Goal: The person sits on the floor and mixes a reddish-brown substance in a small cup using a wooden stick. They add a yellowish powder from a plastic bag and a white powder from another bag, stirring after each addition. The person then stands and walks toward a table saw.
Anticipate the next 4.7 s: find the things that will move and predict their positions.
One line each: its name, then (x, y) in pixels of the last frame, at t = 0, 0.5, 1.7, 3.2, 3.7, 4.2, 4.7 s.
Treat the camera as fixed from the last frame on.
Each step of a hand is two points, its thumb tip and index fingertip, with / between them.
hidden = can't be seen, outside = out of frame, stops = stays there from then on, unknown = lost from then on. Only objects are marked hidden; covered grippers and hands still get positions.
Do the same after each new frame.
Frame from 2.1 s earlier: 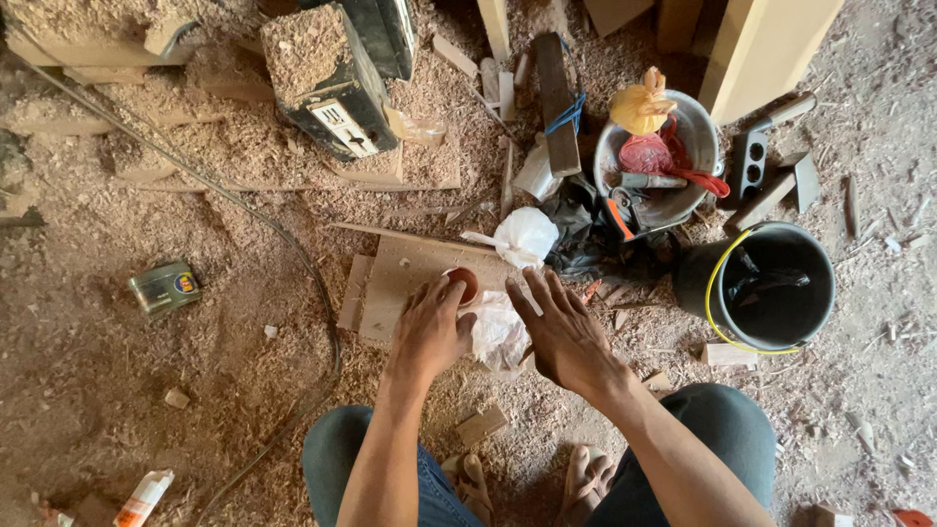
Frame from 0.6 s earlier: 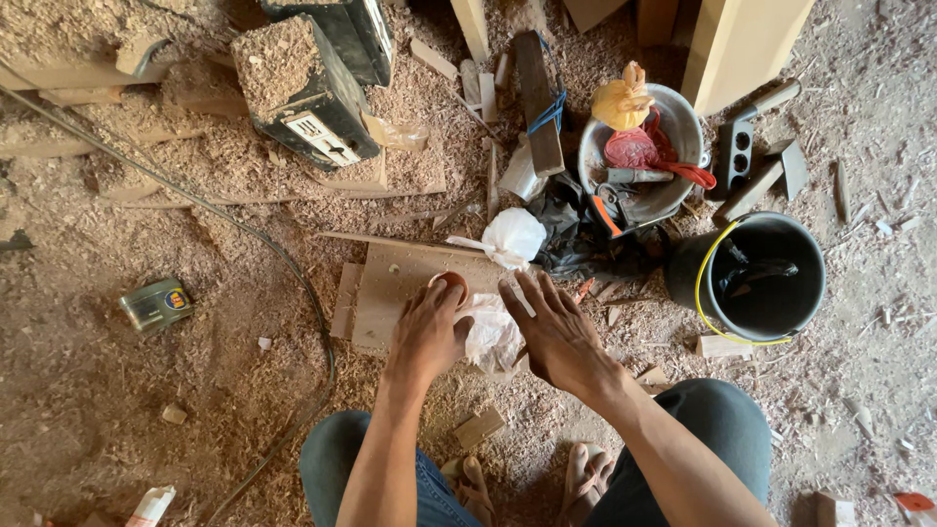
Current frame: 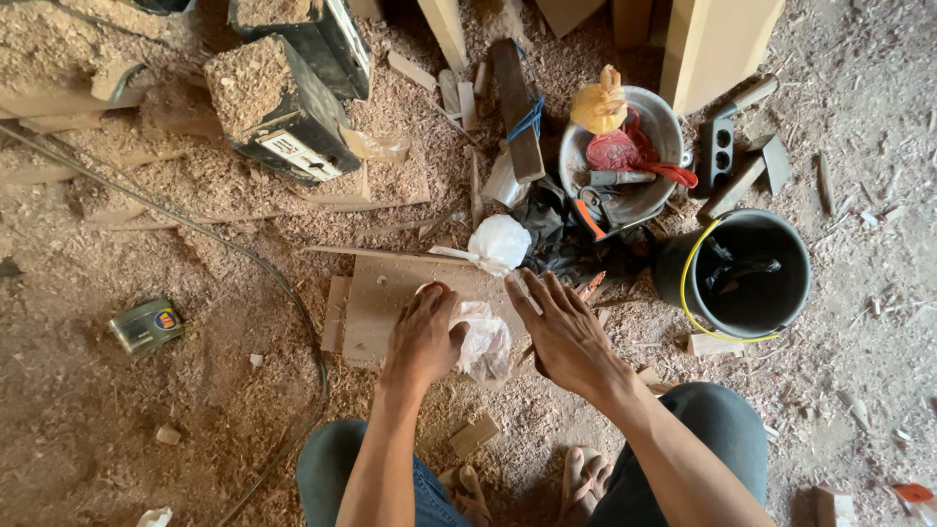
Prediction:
small cup of reddish-brown mixture: (432, 294) (450, 329) stops
flat wooden stirring stick: (590, 288) (713, 191) (669, 335) (552, 325) (573, 311) (598, 308) (622, 366)
red plastic bag: (621, 151) (609, 152) (579, 349) (525, 341) (519, 332) (524, 337) (505, 366)
crumpled translucent plastic bag: (483, 346) (483, 346) (564, 383) (626, 458) stops
left hand: (463, 328)/(456, 299) (438, 343)/(424, 308) (584, 382)/(588, 362) (509, 355)/(502, 339) (507, 339)/(507, 339) (510, 349)/(506, 345) (513, 388)/(496, 362)
right hand: (552, 331)/(515, 278) (635, 195)/(632, 187) (640, 285)/(622, 284) (564, 346)/(555, 326) (563, 315)/(568, 317) (580, 310)/(582, 315) (620, 358)/(604, 351)

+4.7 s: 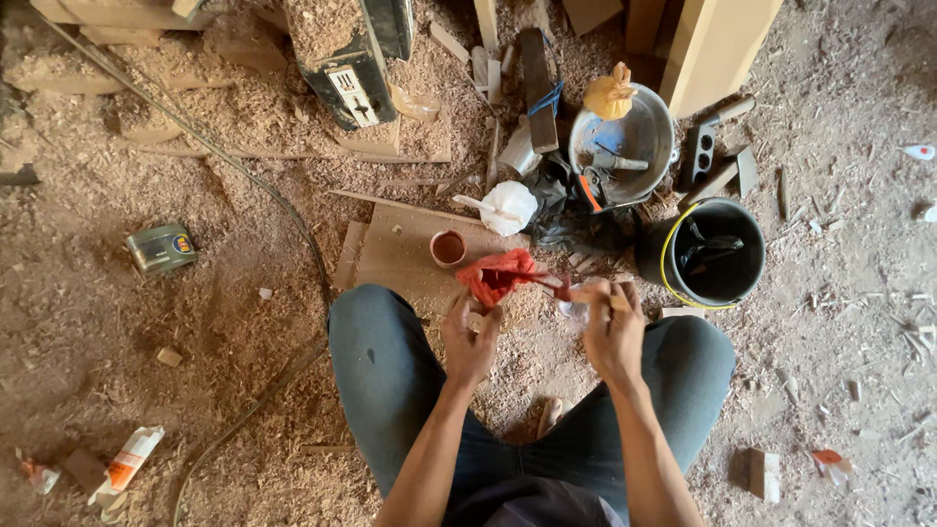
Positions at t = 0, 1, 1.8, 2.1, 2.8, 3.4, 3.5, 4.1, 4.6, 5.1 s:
small cup of reddish-brown mixture: (448, 247) (448, 247) (448, 247) (448, 247) (448, 245) (454, 261) (453, 264) (451, 266) (455, 271) (456, 272)
flat wooden stirring stick: (597, 297) (529, 320) (546, 335) (558, 339) (530, 292) (502, 282) (492, 286) (496, 281) (483, 281) (486, 278)
left hand: (498, 309)/(485, 286) (500, 327)/(493, 326) (485, 317)/(477, 319) (483, 332)/(479, 333) (468, 266)/(424, 235) (465, 277)/(448, 236) (460, 280)/(448, 242) (457, 281)/(443, 244) (461, 287)/(449, 246) (460, 290)/(451, 248)
right hand: (597, 288)/(583, 286) (530, 320)/(517, 315) (559, 353)/(545, 341) (578, 365)/(561, 350) (550, 311)/(536, 301) (500, 293)/(495, 283) (488, 298)/(485, 286) (481, 292)/(486, 275) (478, 286)/(471, 277) (476, 284)/(475, 274)

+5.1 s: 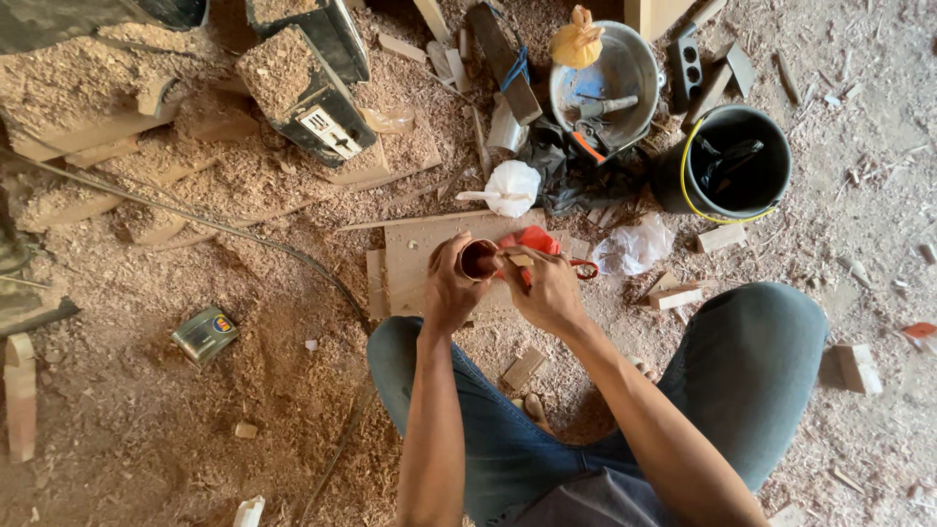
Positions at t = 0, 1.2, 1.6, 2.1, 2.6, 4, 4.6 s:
small cup of reddish-brown mixture: (479, 261) (474, 268) (456, 263) stops
flat wooden stirring stick: (507, 262) (455, 285) stops
red plastic bag: (533, 247) (533, 247) (533, 247) (514, 263) (518, 266) (521, 260) (529, 274)
left hand: (493, 270)/(467, 235) (481, 277)/(468, 245) (457, 264)/(431, 251) (544, 312)/(512, 274) (509, 271)/(520, 264) (521, 257)/(531, 267) (500, 250)/(500, 247)
right hand: (505, 260)/(500, 250) (515, 262)/(503, 231) (576, 299)/(561, 253) (565, 304)/(553, 291) (553, 262)/(544, 257) (543, 295)/(522, 273) (552, 315)/(558, 319)

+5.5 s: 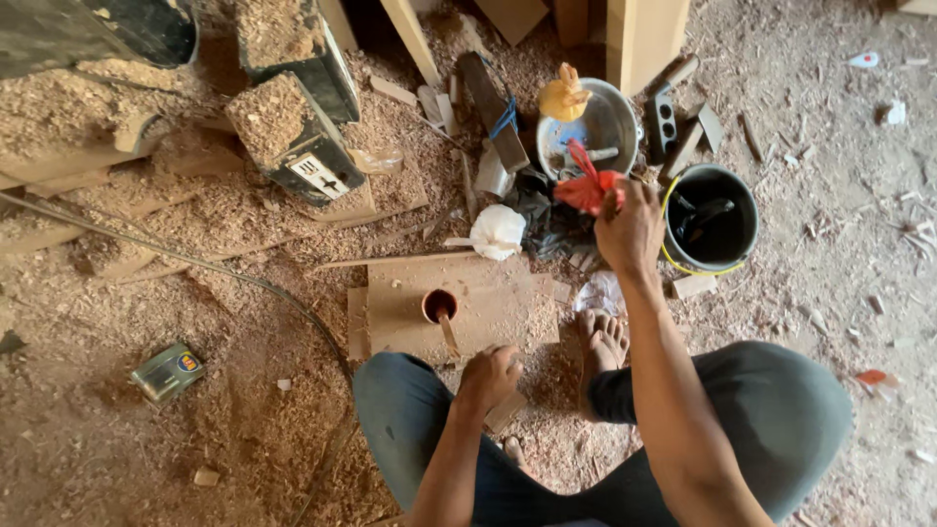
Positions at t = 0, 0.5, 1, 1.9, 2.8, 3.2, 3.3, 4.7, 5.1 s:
red plastic bag: (587, 187) (611, 147) stops
yellow plastic bag of powder: (564, 97) (567, 80) (563, 115) (515, 283) (529, 294) (523, 292) (525, 297) (535, 289) (524, 299)
left hand: (519, 364)/(518, 352) (495, 363)/(486, 354) (494, 343)/(484, 341) (507, 301)/(503, 277) (503, 298)/(506, 297) (523, 303)/(522, 301) (517, 298)/(516, 299) (513, 295)/(509, 290) (506, 292)/(508, 283)
right hand: (612, 193)/(616, 186) (560, 108)/(586, 77) (607, 134)/(603, 135) (543, 312)/(536, 289) (555, 309)/(553, 293) (542, 312)/(542, 306) (545, 310)/(546, 308) (565, 294)/(562, 284) (543, 296)/(540, 284)

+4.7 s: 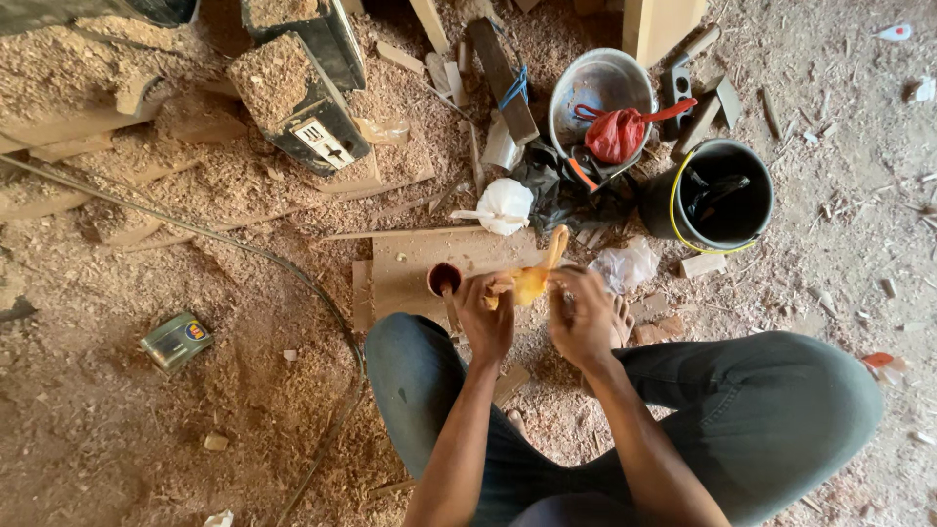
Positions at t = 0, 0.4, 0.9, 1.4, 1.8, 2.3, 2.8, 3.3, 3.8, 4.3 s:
yellow plastic bag of powder: (527, 281) (518, 291) (527, 290) (535, 277) (538, 295) (535, 291) (518, 286) (500, 290) (497, 281) (511, 284)
left hand: (506, 284)/(501, 279) (497, 282)/(499, 273) (503, 289)/(510, 284) (494, 285)/(503, 286) (497, 289)/(508, 284) (489, 287)/(500, 283) (492, 288)/(471, 288) (492, 307)/(478, 296) (499, 312)/(473, 274) (463, 310)/(447, 304)
right hand: (559, 282)/(555, 272) (536, 284)/(533, 272) (551, 277)/(551, 276) (586, 276)/(580, 269) (579, 275)/(569, 273) (579, 277)/(581, 258) (552, 265)/(552, 258) (535, 283)/(534, 262) (540, 295)/(521, 257) (456, 314)/(441, 292)

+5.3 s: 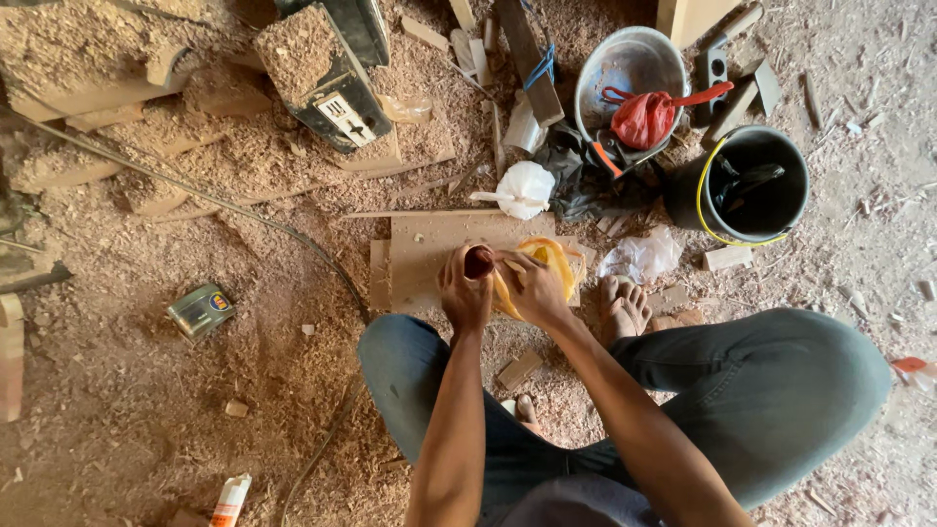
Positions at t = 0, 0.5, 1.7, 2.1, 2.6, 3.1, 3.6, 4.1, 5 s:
small cup of reddish-brown mixture: (477, 263) (467, 266) (463, 280) (463, 280) (463, 280) (463, 280) (460, 275) (474, 280) (458, 296)
flat wooden stirring stick: (509, 262) (543, 252) (581, 295) (578, 297) (574, 300) (594, 298) (591, 285) (538, 280) (492, 305)
yellow plastic bag of powder: (539, 274) (539, 274) (542, 279) (539, 279) (538, 281) (536, 282) (522, 287) stops
left hand: (487, 268)/(464, 248) (481, 274)/(446, 253) (507, 279)/(504, 277) (506, 275)/(503, 271) (516, 275)/(511, 275) (514, 276)/(483, 279) (476, 276)/(428, 277) (484, 280)/(458, 265) (469, 303)/(442, 279)
right hand: (503, 265)/(498, 256) (560, 251)/(549, 250) (595, 301)/(587, 295) (595, 302)/(585, 298) (594, 301)/(579, 298) (617, 295)/(622, 295) (609, 288)/(599, 286) (562, 280)/(545, 286) (487, 306)/(481, 301)

